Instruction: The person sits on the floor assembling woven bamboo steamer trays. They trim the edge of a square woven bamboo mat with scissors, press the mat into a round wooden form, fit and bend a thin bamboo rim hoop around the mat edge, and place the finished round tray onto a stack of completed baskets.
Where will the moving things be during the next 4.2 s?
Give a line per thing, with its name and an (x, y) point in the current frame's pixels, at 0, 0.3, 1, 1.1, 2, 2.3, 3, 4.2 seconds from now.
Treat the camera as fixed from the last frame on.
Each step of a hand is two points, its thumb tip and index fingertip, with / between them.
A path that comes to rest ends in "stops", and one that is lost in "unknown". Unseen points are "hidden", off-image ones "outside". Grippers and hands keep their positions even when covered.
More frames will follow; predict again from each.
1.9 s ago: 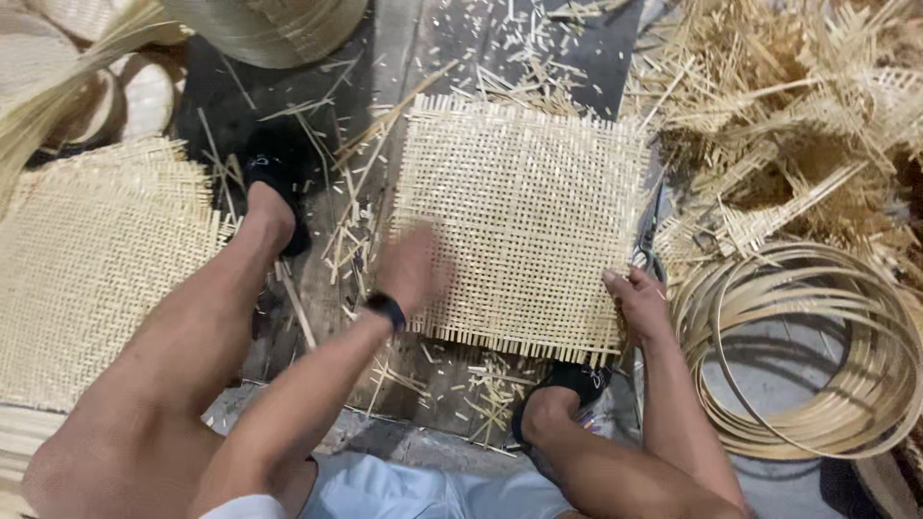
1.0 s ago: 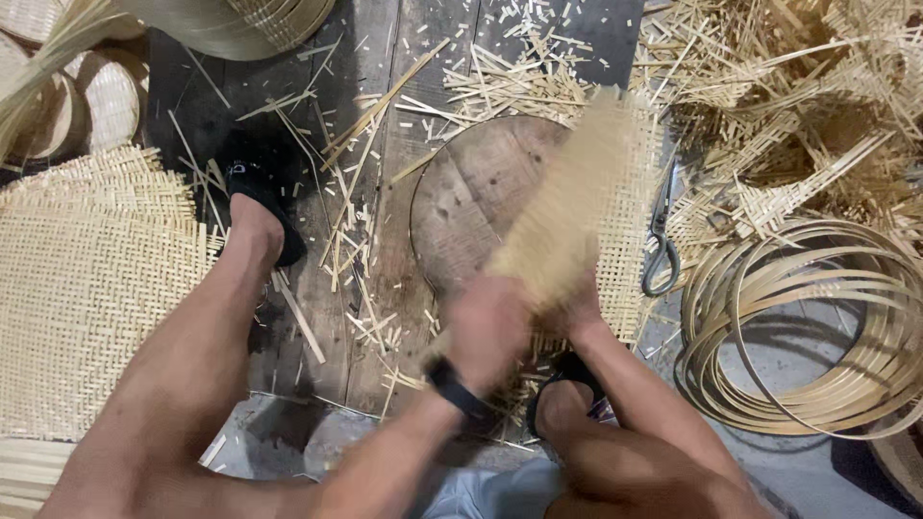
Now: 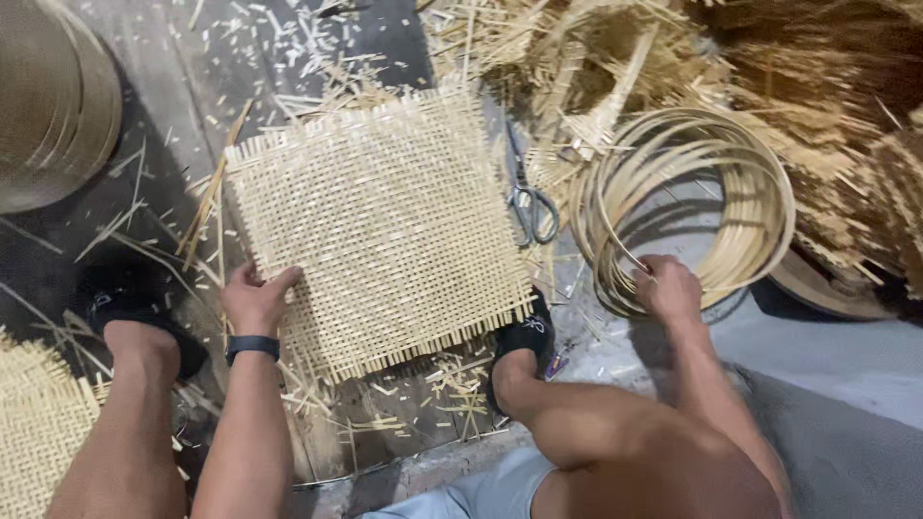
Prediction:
thin bamboo hoop: (698, 202) (764, 166) (392, 202) (378, 218) (363, 225) (378, 267) (379, 224) (380, 225)
left hand: (298, 269)/(259, 265) (287, 242)/(201, 226) (188, 209)/(230, 217) (194, 217)/(228, 231) (192, 205)/(205, 199) (197, 220)/(213, 246) (286, 251)/(268, 237) (294, 267)/(284, 256)
right hand: (633, 264)/(647, 252) (695, 266)/(685, 252) (580, 117)/(561, 96) (566, 97)/(538, 118) (532, 84)/(501, 122) (524, 109)/(544, 154) (487, 181)/(487, 164) (482, 186)/(490, 177)

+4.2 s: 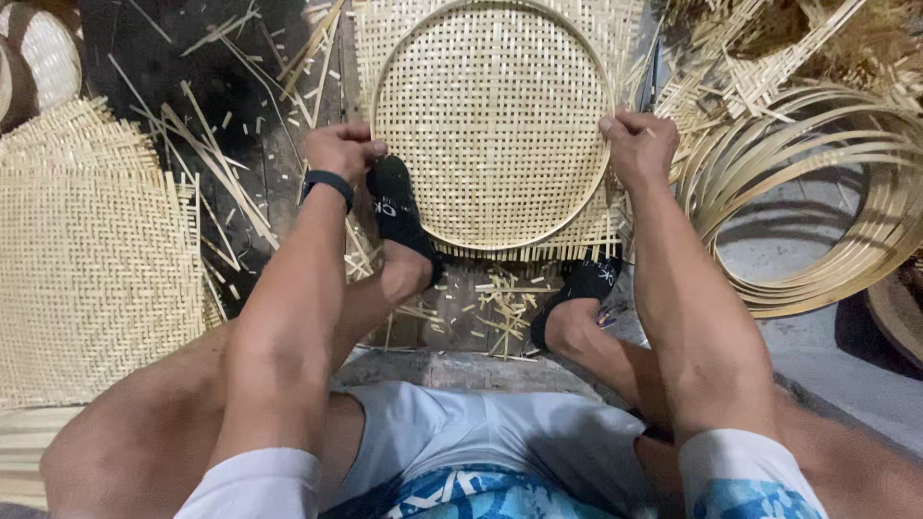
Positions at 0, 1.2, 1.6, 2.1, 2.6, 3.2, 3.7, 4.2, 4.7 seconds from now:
woven bamboo mat: (490, 123) (507, 109) (498, 107) (500, 119) (500, 135) (494, 123) (494, 123) (504, 99) (503, 152)
thin bamboo hoop: (490, 124) (504, 122) (498, 121) (499, 128) (498, 141) (494, 126) (494, 126) (504, 100) (503, 153)
left hand: (382, 143)/(375, 130) (486, 1)/outside (490, 6)/(486, 7) (497, 2)/(488, 25) outside/(471, 16) (382, 20)/(385, 48) (338, 98)/(340, 121) (352, 71)/(370, 77) (375, 96)/(373, 101)
right hand: (604, 120)/(616, 112) (455, 255)/(454, 199) (518, 24)/(525, 2) (593, 12)/(586, 41) (587, 52)/(580, 79) (632, 33)/(619, 48) (690, 128)/(695, 149) (653, 79)/(613, 81) (644, 119)/(616, 121)

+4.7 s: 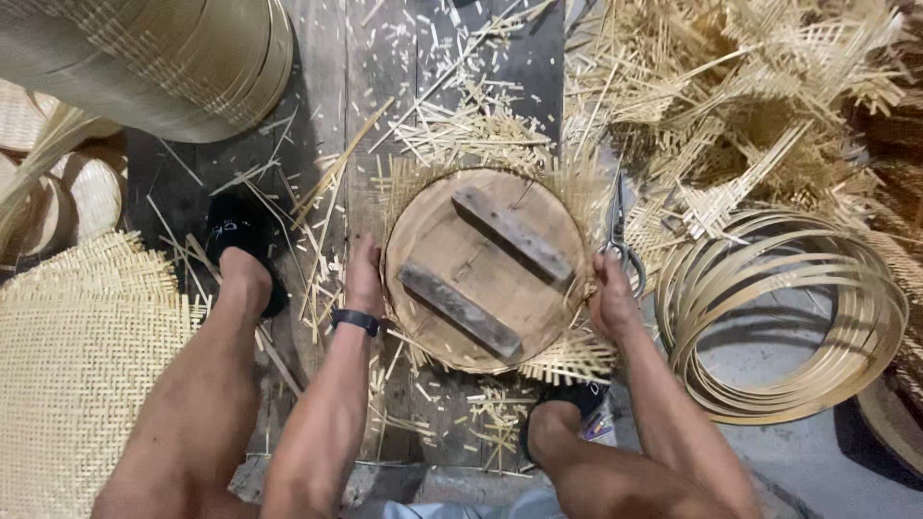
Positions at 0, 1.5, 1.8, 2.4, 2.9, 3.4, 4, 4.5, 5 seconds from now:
woven bamboo mat: (487, 271) (465, 279) (464, 277) (464, 279) (464, 280) (463, 281) (464, 290) stops
thin bamboo hoop: (487, 271) (464, 276) (464, 274) (464, 276) (464, 280) (462, 281) (463, 290) stops
round wooden form: (486, 270) (465, 276) (464, 274) (464, 276) (464, 280) (463, 281) (464, 290) stops
metal scissors: (619, 242) (616, 279) (574, 284) (573, 255) (589, 261) (591, 276) (574, 259) (571, 258) (544, 238)
left hand: (372, 228)/(371, 227) (511, 312)/(505, 252) (514, 310)/(510, 251) (503, 322)/(515, 263) (482, 338)/(520, 288) (474, 340)/(519, 290) (478, 243)/(415, 264) (506, 246)/(420, 259) (520, 271)/(434, 251)
right hand: (611, 243)/(588, 241) (598, 313)/(613, 304) (577, 306)/(598, 293) (590, 273)/(606, 265) (585, 276)/(615, 275) (592, 289)/(616, 270) (576, 281)/(601, 258) (568, 270)/(594, 254) (568, 261)/(585, 240)

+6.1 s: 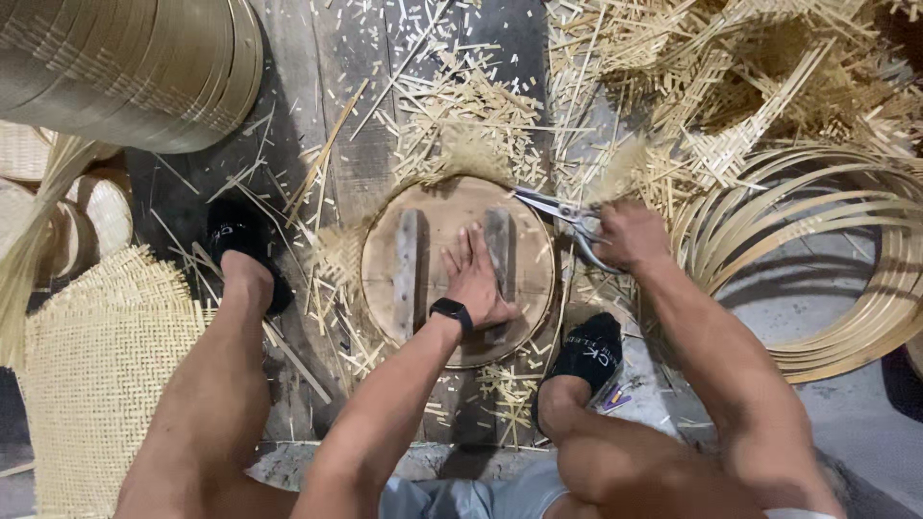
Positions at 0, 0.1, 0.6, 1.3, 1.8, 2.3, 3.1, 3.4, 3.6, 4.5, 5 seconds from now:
metal scissors: (571, 216) (571, 217) (551, 213) (566, 227) (576, 226) (575, 219) (554, 218) (539, 210) (559, 220) (549, 209) (542, 201)
left hand: (520, 308)/(470, 225) (519, 311)/(474, 225) (501, 326)/(489, 239) (499, 327)/(505, 251) (474, 332)/(507, 274) (476, 285)/(445, 258) (502, 226)/(418, 244) (508, 234)/(421, 240) (518, 250)/(430, 235) (524, 298)/(453, 233) (521, 311)/(464, 237)
right hand: (588, 223)/(599, 215) (580, 224)/(596, 224) (572, 230)/(591, 215) (581, 251)/(595, 234) (581, 243)/(604, 224) (600, 231)/(611, 226) (577, 241)/(591, 224) (563, 225)/(582, 206) (580, 237)/(597, 223) (580, 231)/(588, 221) (565, 218)/(574, 208)

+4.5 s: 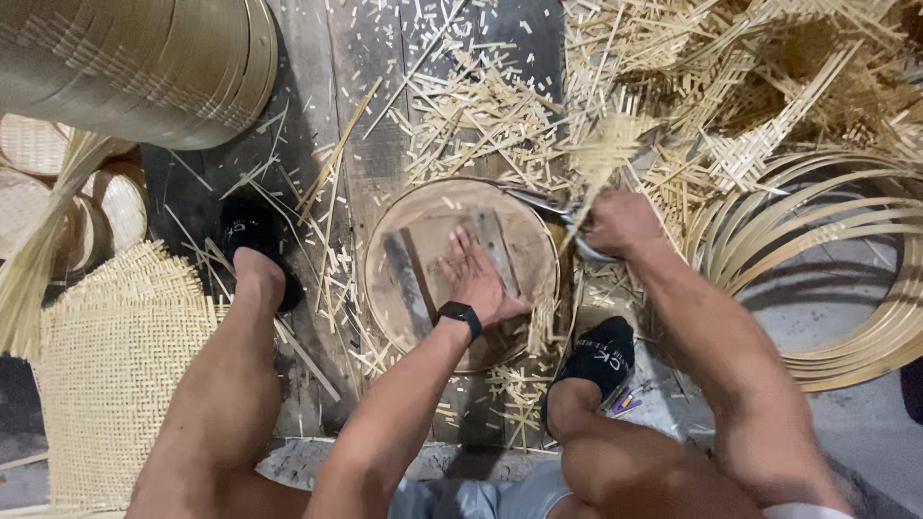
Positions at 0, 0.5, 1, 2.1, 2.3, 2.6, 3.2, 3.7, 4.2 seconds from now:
woven bamboo mat: (461, 277) (464, 274) (464, 275) (466, 278) (465, 274) (478, 252) (477, 243) (468, 229) (460, 191)
thin bamboo hoop: (461, 277) (464, 274) (464, 275) (466, 278) (465, 274) (478, 252) (477, 243) (468, 229) (459, 186)
round wooden form: (461, 277) (464, 274) (464, 275) (466, 278) (465, 274) (478, 252) (477, 243) (466, 226) (555, 263)
metal scissors: (562, 211) (555, 202) (751, 97) (636, 209) stops
left hand: (535, 300)/(464, 233) (532, 312)/(475, 237) (528, 313)/(479, 235) (421, 196)/(401, 207) (390, 232)/(385, 235) (390, 227)/(385, 230) (444, 334)/(442, 329) (403, 278)/(389, 273) (384, 229)/(369, 189)
right hand: (593, 233)/(601, 223) (578, 219)/(588, 209) (715, 132)/(729, 140) (556, 286)/(562, 286) (559, 290)/(562, 288) (572, 250)/(575, 243) (569, 270)/(577, 267) (462, 258)/(483, 218) (606, 280)/(590, 256)

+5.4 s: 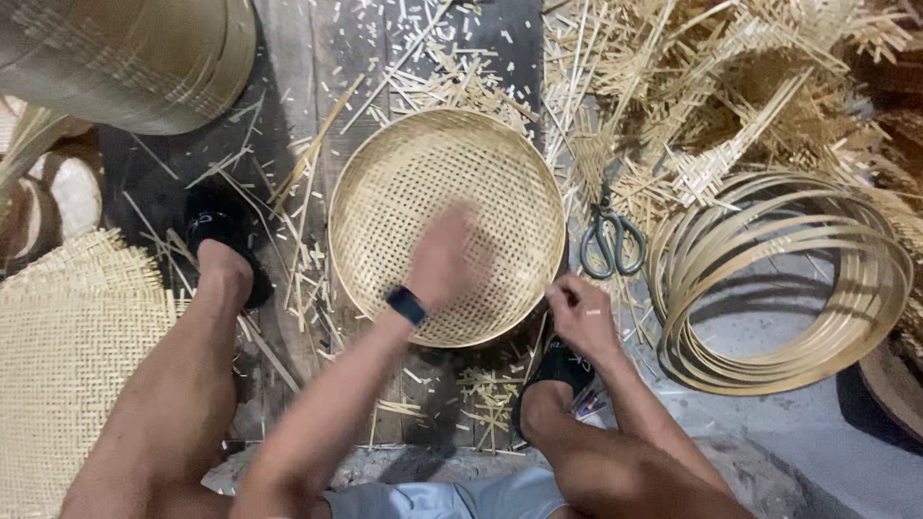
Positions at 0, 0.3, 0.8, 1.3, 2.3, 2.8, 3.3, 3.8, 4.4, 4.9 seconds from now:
woven bamboo mat: (447, 228) (447, 216) (444, 175) outside outside outside outside hidden hidden hidden
thin bamboo hoop: (447, 228) (447, 216) (444, 175) outside outside outside outside hidden hidden hidden
woven bamboo mat: (72, 368) (72, 368) (72, 368) (72, 368) (72, 368) (72, 368) (72, 368) (72, 368) (57, 361) (226, 213)
left hand: (483, 259)/(462, 212) (498, 330)/(512, 292) (404, 300)/(429, 269) outside outside outside outside outside (86, 357)/(80, 341) (251, 319)/(254, 263)
right hand: (551, 290)/(553, 292) (613, 292)/(616, 282) (540, 323)/(543, 313) (544, 312)/(550, 302) (529, 287)/(532, 276) (529, 287)/(533, 278) (528, 286)/(530, 279) (537, 291)/(539, 284) (546, 289)/(550, 277) (574, 267)/(573, 277)

